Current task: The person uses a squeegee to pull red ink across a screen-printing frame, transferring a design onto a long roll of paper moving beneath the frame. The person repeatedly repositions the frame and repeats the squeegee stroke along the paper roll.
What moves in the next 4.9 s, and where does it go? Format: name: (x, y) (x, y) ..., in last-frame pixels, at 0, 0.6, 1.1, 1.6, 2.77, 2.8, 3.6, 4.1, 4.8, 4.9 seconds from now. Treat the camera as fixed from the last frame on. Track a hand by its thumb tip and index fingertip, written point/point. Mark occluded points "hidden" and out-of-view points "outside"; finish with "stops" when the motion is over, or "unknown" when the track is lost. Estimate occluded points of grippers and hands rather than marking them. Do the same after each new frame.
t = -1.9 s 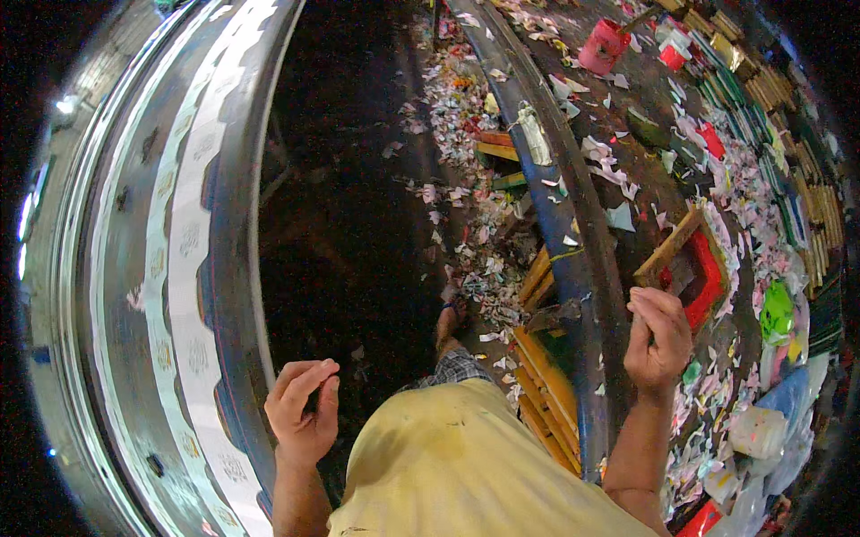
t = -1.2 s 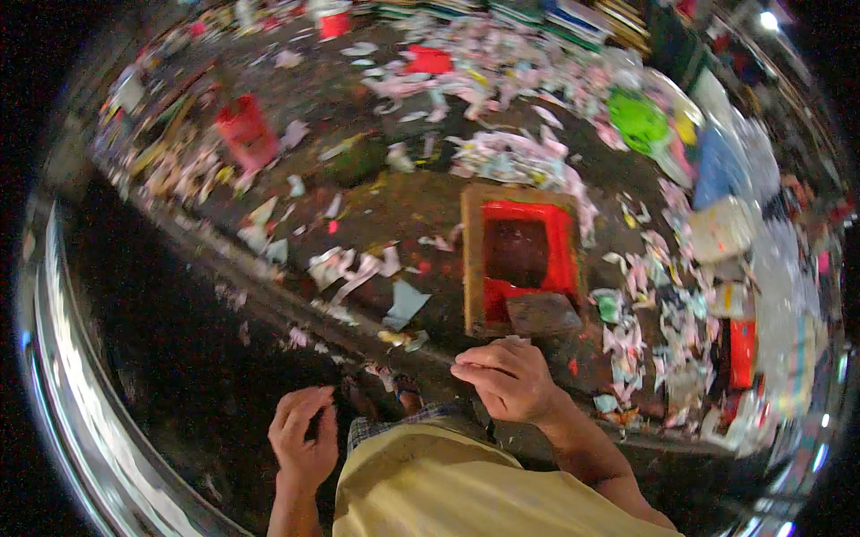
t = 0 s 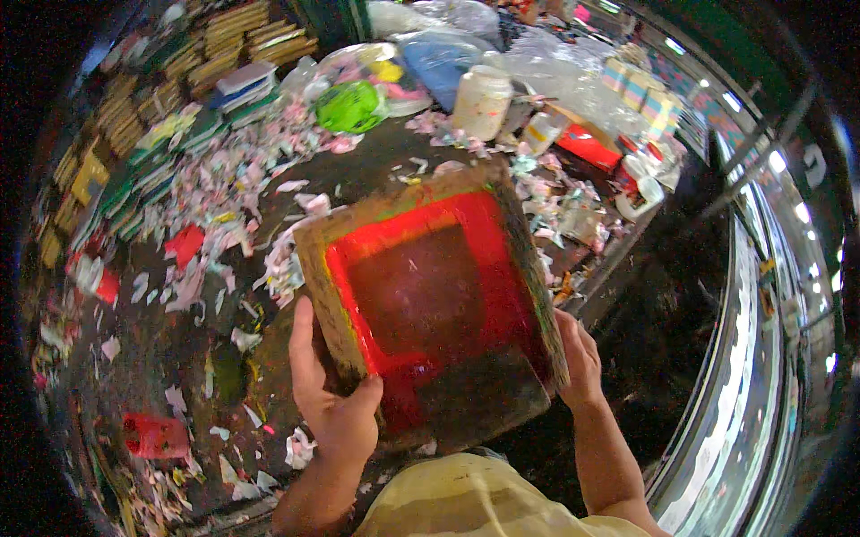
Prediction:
wooden screen-printing frame with red ink: (427, 306) (623, 364) (678, 339) (704, 278) (696, 204) (697, 204) (725, 205) (735, 218) (754, 226) (759, 223)
flat wooden squeegee: (481, 399) (618, 439) (671, 382) (701, 303) (701, 216) (701, 215) (724, 209) (731, 214) (747, 218) (753, 218)
left hand: (373, 378)/(307, 295) (622, 403)/(617, 321) (666, 341)/(665, 285) (690, 264)/(691, 233) (696, 194)/(690, 186) (697, 192)/(691, 184) (719, 191)/(721, 188) (729, 206)/(732, 206) (748, 220)/(753, 221) (755, 220)/(760, 221)
right hand: (569, 322)/(544, 307) (613, 372)/(593, 362) (709, 375)/(696, 358) (725, 309)/(718, 301) (712, 221)/(710, 220) (712, 219)/(710, 218) (734, 219)/(733, 220) (740, 227)/(740, 230) (752, 228)/(753, 235) (759, 228)/(761, 235)

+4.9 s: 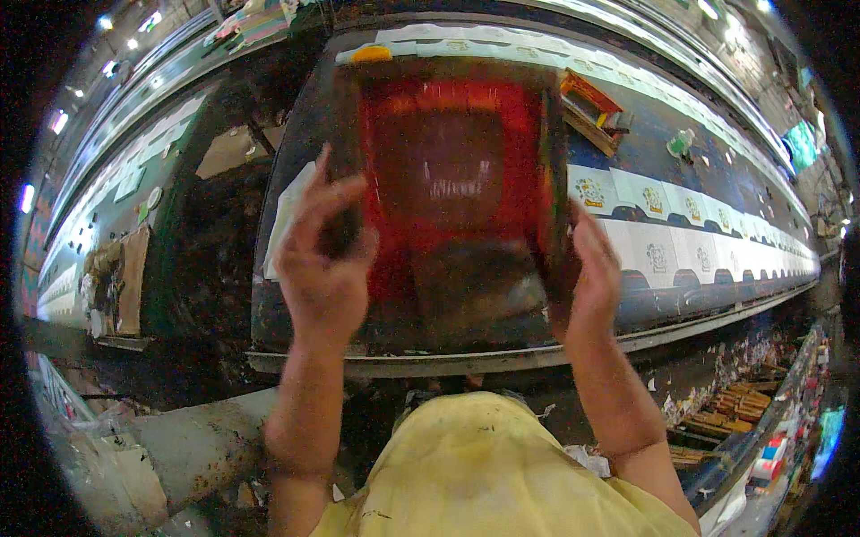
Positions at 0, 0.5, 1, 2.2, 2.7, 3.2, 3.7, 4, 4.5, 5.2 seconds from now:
wooden screen-printing frame with red ink: (451, 201) (454, 249) (453, 271) (452, 274) (455, 272) (455, 271) (456, 271) (454, 272) (455, 271) (525, 265)
flat wooden squeegee: (480, 285) (468, 314) (462, 327) (459, 319) (462, 310) (455, 226) (458, 306) (454, 225) (453, 308) (531, 321)
left hand: (361, 231)/(361, 184) (394, 275)/(395, 248) (399, 294)/(406, 279) (403, 300)/(401, 291) (403, 298)/(404, 295) (405, 298)/(405, 296) (405, 301)/(405, 299) (403, 299)/(405, 297) (404, 299)/(406, 293) (471, 291)/(475, 289)
right hand: (576, 222)/(559, 191) (530, 283)/(530, 257) (511, 310)/(520, 285) (482, 346)/(466, 324) (492, 315)/(469, 301) (479, 233)/(457, 216) (490, 319)/(460, 303) (479, 234)/(454, 217) (475, 326)/(449, 304) (567, 334)/(574, 308)

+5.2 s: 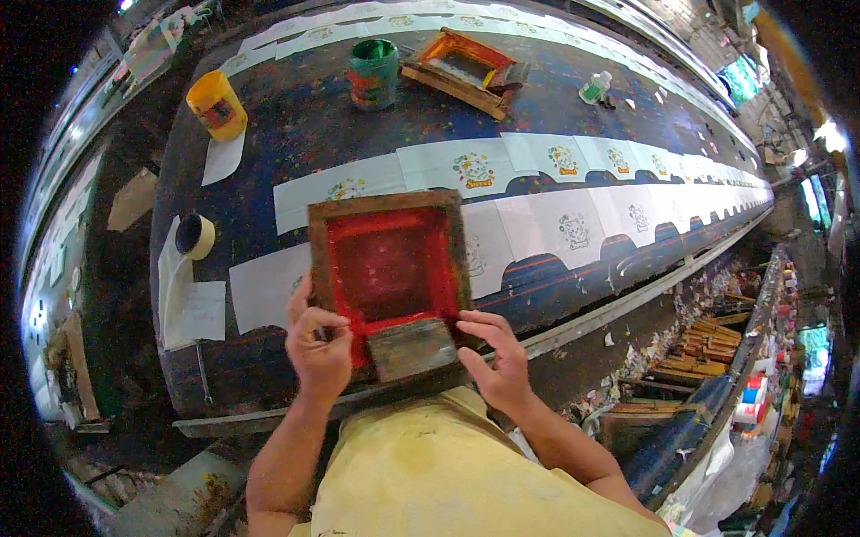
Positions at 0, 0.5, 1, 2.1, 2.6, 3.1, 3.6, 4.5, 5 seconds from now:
wooden screen-printing frame with red ink: (392, 285) (462, 273) (462, 274) (454, 274) (455, 274) (461, 272) (461, 268) (569, 243) (563, 247)
flat wooden squeegee: (411, 349) (481, 328) (485, 328) (486, 326) (459, 250) (462, 240) (481, 322) (588, 290) (596, 286)
left hand: (340, 326)/(340, 327) (412, 312)/(408, 309) (415, 315)/(412, 312) (407, 316)/(401, 294) (408, 318)/(410, 311) (415, 317)/(417, 316) (413, 307)/(412, 288) (529, 278)/(536, 274) (533, 281)/(536, 278)
right hand: (459, 355)/(462, 325) (536, 338)/(533, 314) (538, 332)/(537, 310) (509, 342)/(485, 323) (485, 264)/(461, 243) (495, 245)/(464, 234) (499, 339)/(474, 319) (617, 304)/(620, 280) (618, 308)/(620, 289)

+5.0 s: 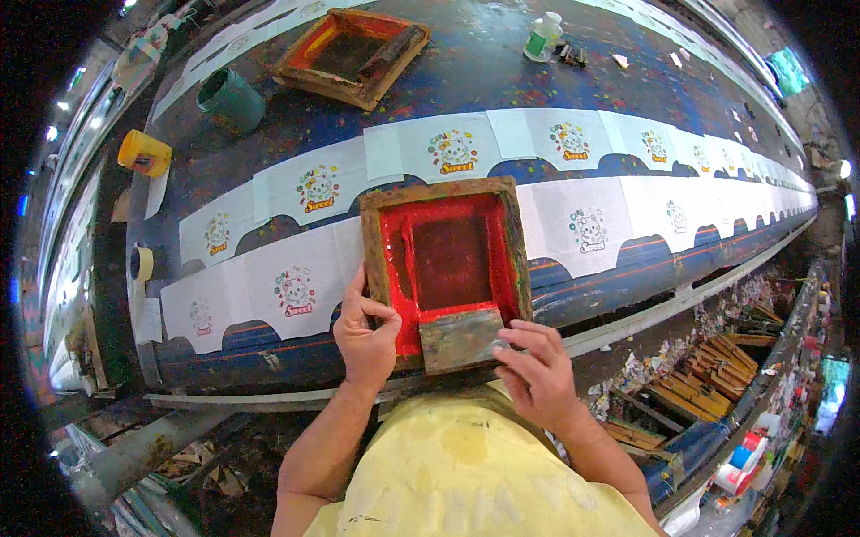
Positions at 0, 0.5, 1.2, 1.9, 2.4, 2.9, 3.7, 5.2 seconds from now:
wooden screen-printing frame with red ink: (446, 273) (448, 271) (443, 272) (447, 270) (448, 270) (505, 255) (585, 244) (571, 244)
flat wooden squeegee: (462, 340) (457, 336) (456, 286) (444, 267) (458, 332) (523, 325) (601, 299) (579, 195)
left hand: (393, 316)/(390, 315) (399, 316)/(396, 316) (376, 298)/(364, 271) (385, 295)/(373, 267) (394, 303)/(384, 274) (442, 300)/(445, 279) (536, 279)/(539, 265) (516, 267)/(520, 260)
right hand: (499, 370)/(496, 351) (478, 354)/(453, 328) (466, 309)/(446, 284) (465, 276)/(439, 261) (475, 360)/(451, 332) (567, 338)/(576, 307) (617, 328)/(615, 308) (594, 207)/(576, 186)

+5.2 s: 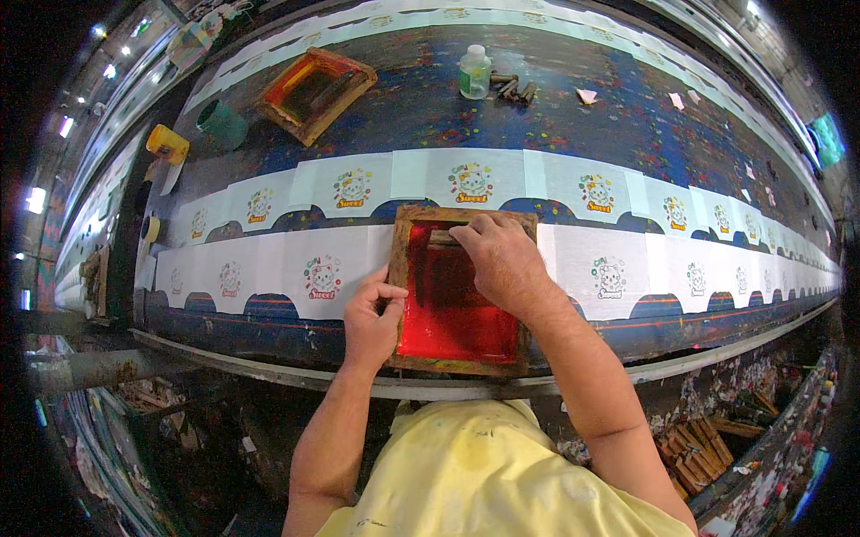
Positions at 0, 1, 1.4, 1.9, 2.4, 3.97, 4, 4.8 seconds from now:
wooden screen-printing frame with red ink: (464, 290) (465, 292) (487, 288) (601, 285) (594, 284) (594, 288) (594, 283) (603, 286)
flat wooden squeegee: (460, 239) (458, 352) (487, 354) (601, 346) (616, 347) (605, 247) (604, 245) (610, 348)
left hand: (398, 300)/(400, 295) (410, 310)/(411, 288) (422, 312)/(426, 295) (545, 310)/(550, 294) (546, 310)/(551, 299) (545, 303)/(548, 301) (545, 302)/(548, 300) (557, 310)/(561, 282)
right hand: (479, 253)/(458, 229) (468, 379)/(455, 350) (529, 369)/(543, 341) (631, 362)/(644, 338) (629, 374)/(640, 354) (624, 260)/(607, 237) (624, 260)/(606, 238) (619, 373)/(620, 347)

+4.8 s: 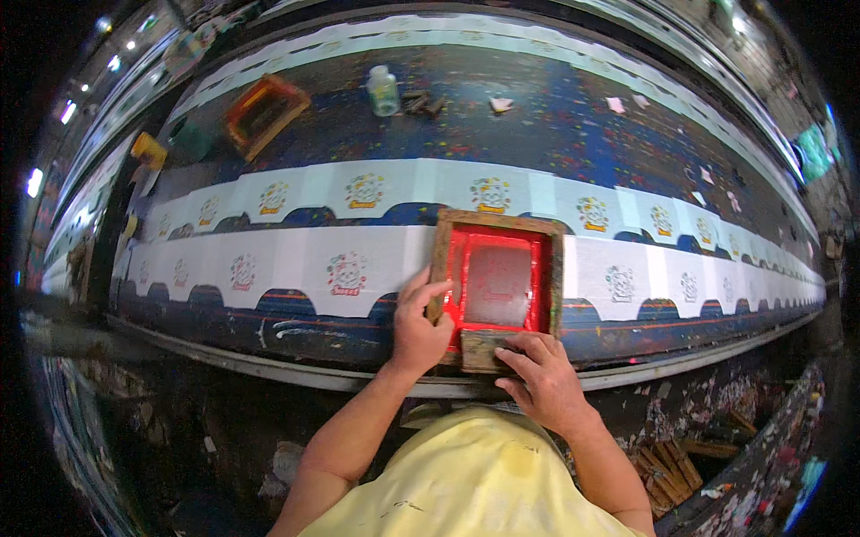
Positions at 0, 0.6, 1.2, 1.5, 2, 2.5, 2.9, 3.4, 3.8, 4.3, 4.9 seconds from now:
wooden screen-printing frame with red ink: (496, 289) (595, 291) (615, 292) (604, 293) (607, 293) (595, 296) (593, 295) (600, 295) (609, 295) (622, 291) (682, 295)
flat wooden squeegee: (493, 352) (595, 350) (615, 347) (630, 346) (625, 329) (618, 271) (628, 334) (621, 259) (620, 335) (621, 346) (683, 339)
left hand: (445, 312)/(446, 283) (540, 316)/(548, 308) (561, 318)/(566, 310) (562, 317)/(567, 308) (566, 300)/(561, 280) (555, 299)/(541, 268) (555, 302)/(543, 271) (558, 302)/(549, 272) (566, 301)/(560, 272) (567, 313)/(573, 286) (647, 315)/(654, 300)
right hand: (508, 380)/(503, 351) (626, 362)/(637, 338) (650, 361)/(660, 339) (637, 372)/(646, 352) (642, 339)/(629, 323) (631, 286)/(620, 266) (633, 351)/(626, 333) (635, 275)/(623, 252) (632, 354)/(621, 329) (652, 355)/(663, 331) (702, 350)/(709, 332)

